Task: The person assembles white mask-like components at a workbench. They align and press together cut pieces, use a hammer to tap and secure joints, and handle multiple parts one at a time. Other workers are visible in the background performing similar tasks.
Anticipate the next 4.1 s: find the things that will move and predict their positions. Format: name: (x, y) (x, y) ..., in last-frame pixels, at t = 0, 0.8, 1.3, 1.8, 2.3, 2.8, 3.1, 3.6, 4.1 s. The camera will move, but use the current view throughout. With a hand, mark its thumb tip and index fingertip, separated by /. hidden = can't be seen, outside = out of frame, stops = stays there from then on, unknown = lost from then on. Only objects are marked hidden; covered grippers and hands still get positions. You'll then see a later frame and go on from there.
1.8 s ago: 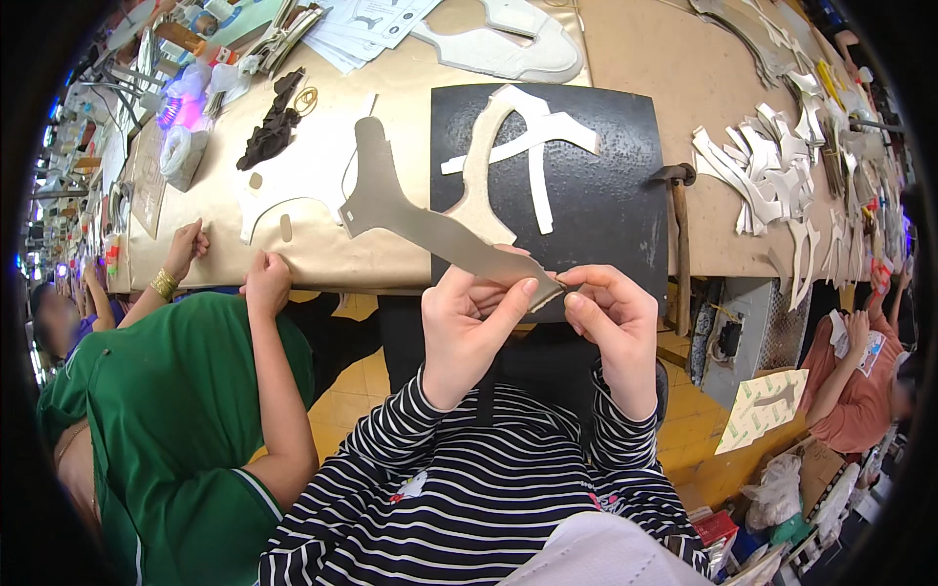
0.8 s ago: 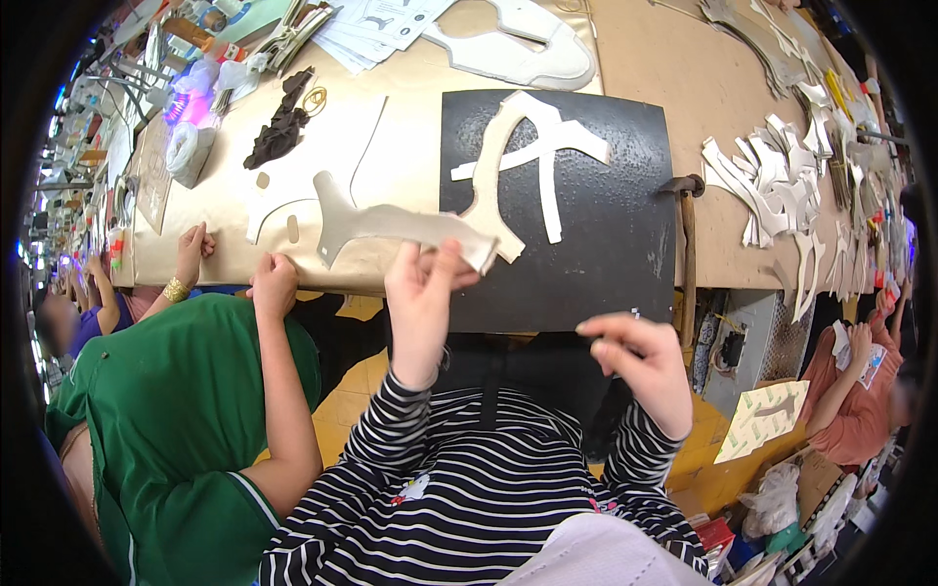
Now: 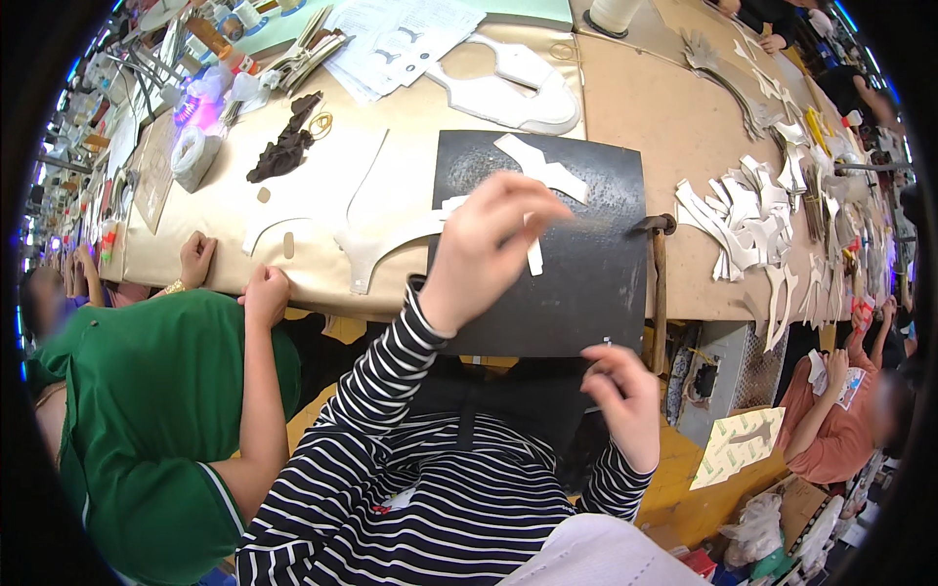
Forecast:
long curved cream forked piece: (486, 219) (506, 247) (497, 246) (499, 244) (498, 240) (493, 237) (495, 237) (574, 233) (573, 306)
purple thread snips: hidden hidden (570, 322) hidden hidden hidden hidden (657, 276) (652, 292)
left hand: (539, 237)/(549, 217) (536, 308)/(540, 275) (537, 317)/(537, 281) (538, 307)/(541, 279) (541, 305)/(541, 276) (536, 301)/(538, 272) (539, 304)/(540, 275) (522, 310)/(538, 283) (486, 339)/(525, 315)
right hand: (588, 379)/(589, 351) (580, 321)/(571, 290) (571, 332)/(569, 303) (552, 347)/(541, 329) (550, 337)/(542, 324) (546, 333)/(539, 322) (540, 336)/(537, 326) (654, 271)/(667, 250) (566, 318)/(575, 274)

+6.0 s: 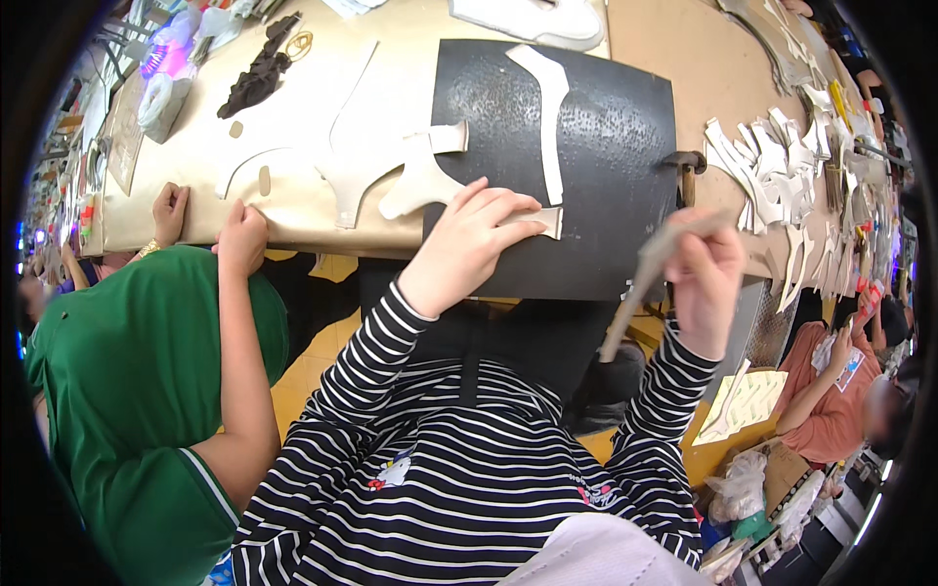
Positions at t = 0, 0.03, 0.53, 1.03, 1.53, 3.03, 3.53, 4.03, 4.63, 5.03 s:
small white Y-shaped piece: (663, 246) (639, 245) (571, 235) (564, 240) (565, 238) (560, 236) (560, 234) (560, 230) stops
left hand: (509, 235)/(539, 223) (505, 237)/(535, 225) (530, 244)/(544, 220) (533, 238)/(539, 219) (531, 241)/(544, 217) (540, 243)/(544, 223) (540, 242)/(543, 223) (541, 242)/(541, 223) (540, 244)/(542, 225) (532, 257)/(549, 232)
right hand: (678, 242)/(682, 218) (656, 239)/(659, 215) (582, 234)/(592, 215) (580, 244)/(599, 219) (581, 241)/(600, 216) (574, 243)/(582, 220) (570, 236)/(582, 220) (570, 228)/(580, 219) (568, 224)/(576, 214) (571, 213)/(590, 174)

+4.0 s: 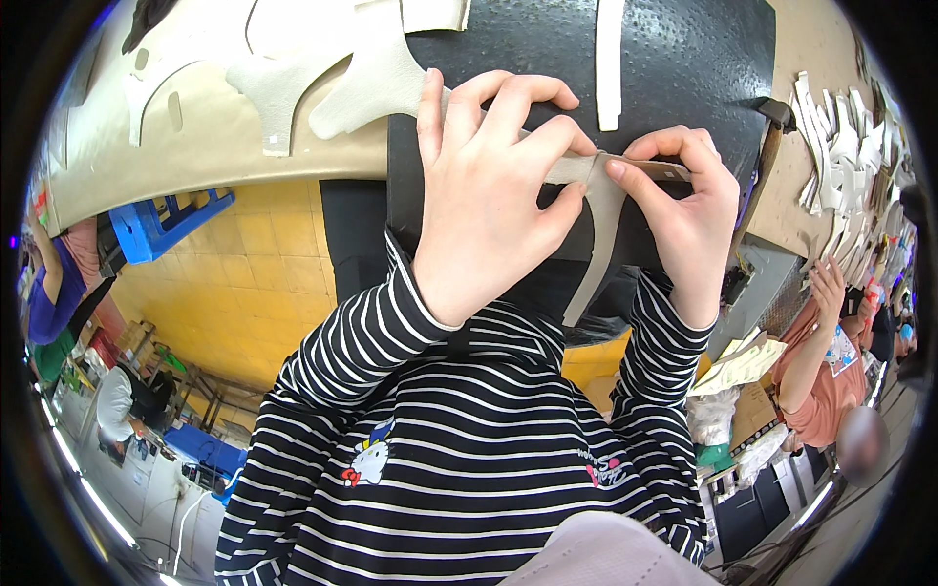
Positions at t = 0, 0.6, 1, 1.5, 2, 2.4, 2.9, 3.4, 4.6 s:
long curved cream forked piece: (447, 105) (447, 108) (456, 119) (461, 115) (452, 107) (455, 107) (461, 102) (461, 99) (490, 295)
small white Y-shaped piece: (605, 179) (606, 177) (605, 170) (608, 167) (605, 168) (608, 170) (613, 163) (601, 165) (617, 255)
hammer with wooden handle: (768, 158) (768, 158) (768, 158) (763, 159) (715, 256) (704, 256) (642, 249) (659, 248) (751, 112)
left hand: (569, 182)/(574, 156) (567, 183)/(575, 159) (552, 197)/(583, 168) (536, 227)/(566, 188) (541, 179)/(552, 161) (540, 177)/(548, 167) (542, 176)/(544, 168) (538, 175)/(565, 129) (558, 285)/(569, 278)
right hand: (614, 168)/(629, 158) (611, 162)/(625, 150) (616, 144)/(654, 98) (757, 177)/(770, 167) (694, 281)/(715, 247) (665, 269)/(693, 229) (638, 287)/(652, 252) (633, 274)/(650, 236) (628, 246)/(604, 248)

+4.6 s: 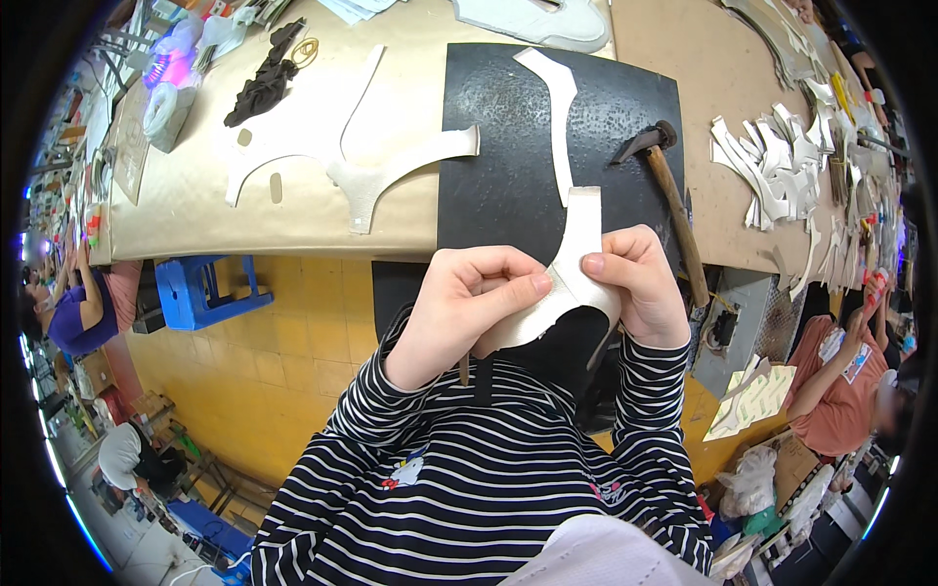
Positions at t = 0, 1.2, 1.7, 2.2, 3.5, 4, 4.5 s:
long wavy cream forked piece: (403, 158) (416, 165) (438, 151) (438, 149) (433, 154) stops
long curved cream forked piece: (506, 325) (666, 64) stops
small white Y-shaped piece: (579, 271) (612, 14) (612, 14) (612, 14) hidden hidden hidden
small white Y-shaped piece: (560, 81) (560, 81) (561, 83) (582, 219) (540, 189) (532, 184) (532, 185)
left hand: (540, 280)/(548, 282) (434, 180)/(460, 149) (491, 199)/(505, 172) (519, 248)/(555, 225) (511, 191)/(516, 174) (509, 192)/(526, 166) (509, 192)/(525, 164)
right hand: (580, 258)/(569, 267) (706, 40)/(708, 36) (555, 86)/(561, 70) (634, 207)/(646, 137) (559, 197)/(565, 172) (553, 192)/(560, 167) (555, 190)/(561, 167)

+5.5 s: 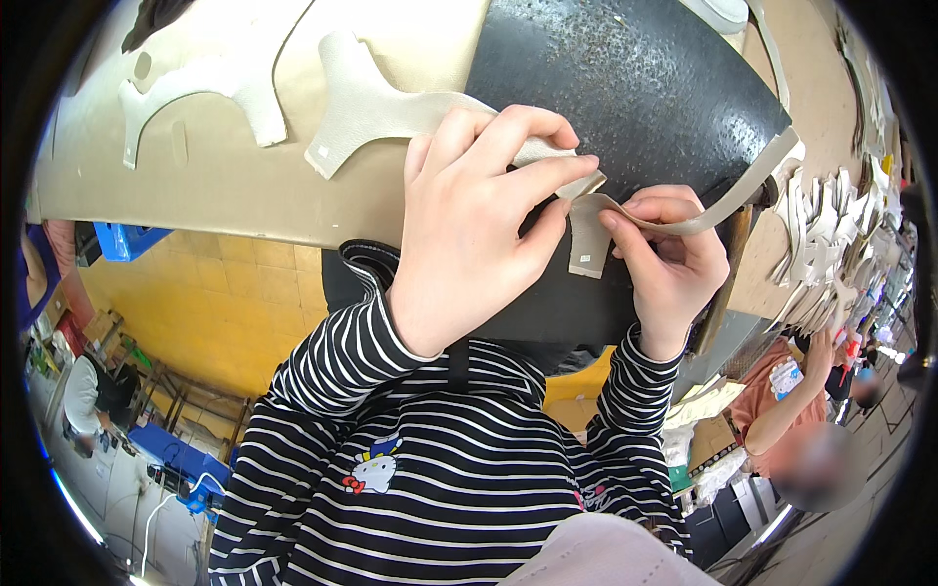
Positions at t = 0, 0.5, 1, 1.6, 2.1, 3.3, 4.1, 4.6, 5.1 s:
long wavy cream forked piece: (437, 111) (440, 112) (443, 112) (449, 115) (441, 116) (452, 121) (453, 110) (458, 106) (462, 103)
small white Y-shaped piece: (594, 214) (593, 211) (592, 207) (585, 203) (579, 200) (583, 177) (585, 172) (589, 169) (590, 165)
hammer with wooden handle: (740, 237) (740, 237) (740, 237) (740, 237) (740, 237) (743, 237) (704, 194) (684, 250) (686, 222)
left hand: (544, 203)/(586, 165) (545, 207)/(586, 171) (544, 207)/(582, 173) (542, 207)/(579, 181) (541, 208)/(574, 180) (516, 246)/(544, 227) (501, 229)/(561, 201) (512, 225)/(549, 197) (520, 219)/(532, 180)
right hand: (602, 216)/(624, 201) (608, 200)/(624, 188) (612, 190)/(625, 177) (607, 185)/(614, 173) (604, 186)/(613, 173) (716, 232)/(758, 212) (673, 242)/(706, 189) (646, 255)/(668, 207) (670, 263)/(700, 210)

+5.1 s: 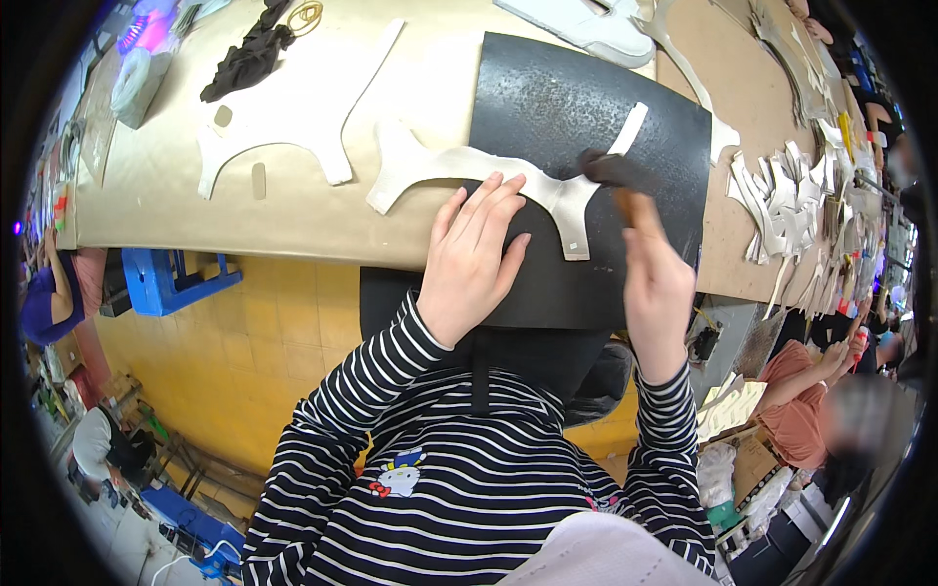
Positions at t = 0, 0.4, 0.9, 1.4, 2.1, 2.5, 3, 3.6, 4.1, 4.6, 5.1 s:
long wavy cream forked piece: (466, 163) (465, 163) (463, 164) (458, 159) (428, 147) (639, 21) (620, 39) (800, 77) stops
long curved cream forked piece: (702, 94) (702, 94) (702, 94) (702, 94) (702, 94) (702, 94) (650, 98) (803, 88) hidden hidden hidden
small white Y-shaped piece: (658, 28) (658, 28) (658, 28) (658, 28) (658, 28) (658, 28) (615, 2) hidden hidden hidden hidden
small white Y-shaped piece: (567, 199) (568, 199) (571, 193) (556, 191) (498, 154) (686, 68) (649, 80) (813, 120) stops
hammer with wooden handle: (630, 202) (659, 228) (584, 246) (643, 200) (666, 237) stops
left hand: (517, 236)/(520, 202) (516, 238)/(518, 203) (512, 235)/(518, 200) (506, 232)/(514, 194) (509, 158)/(511, 142) (699, 66)/(704, 60) (641, 72)/(661, 58) unknown
right hand: (636, 245)/(643, 196) (635, 264)/(648, 220) (595, 282)/(597, 246) (620, 236)/(638, 188) (633, 223)/(648, 204) (609, 212)/(624, 193) (608, 221)/(621, 195) (597, 226)/(610, 198) (596, 220)/(609, 193) (600, 207)/(614, 196) (615, 202)/(626, 192)

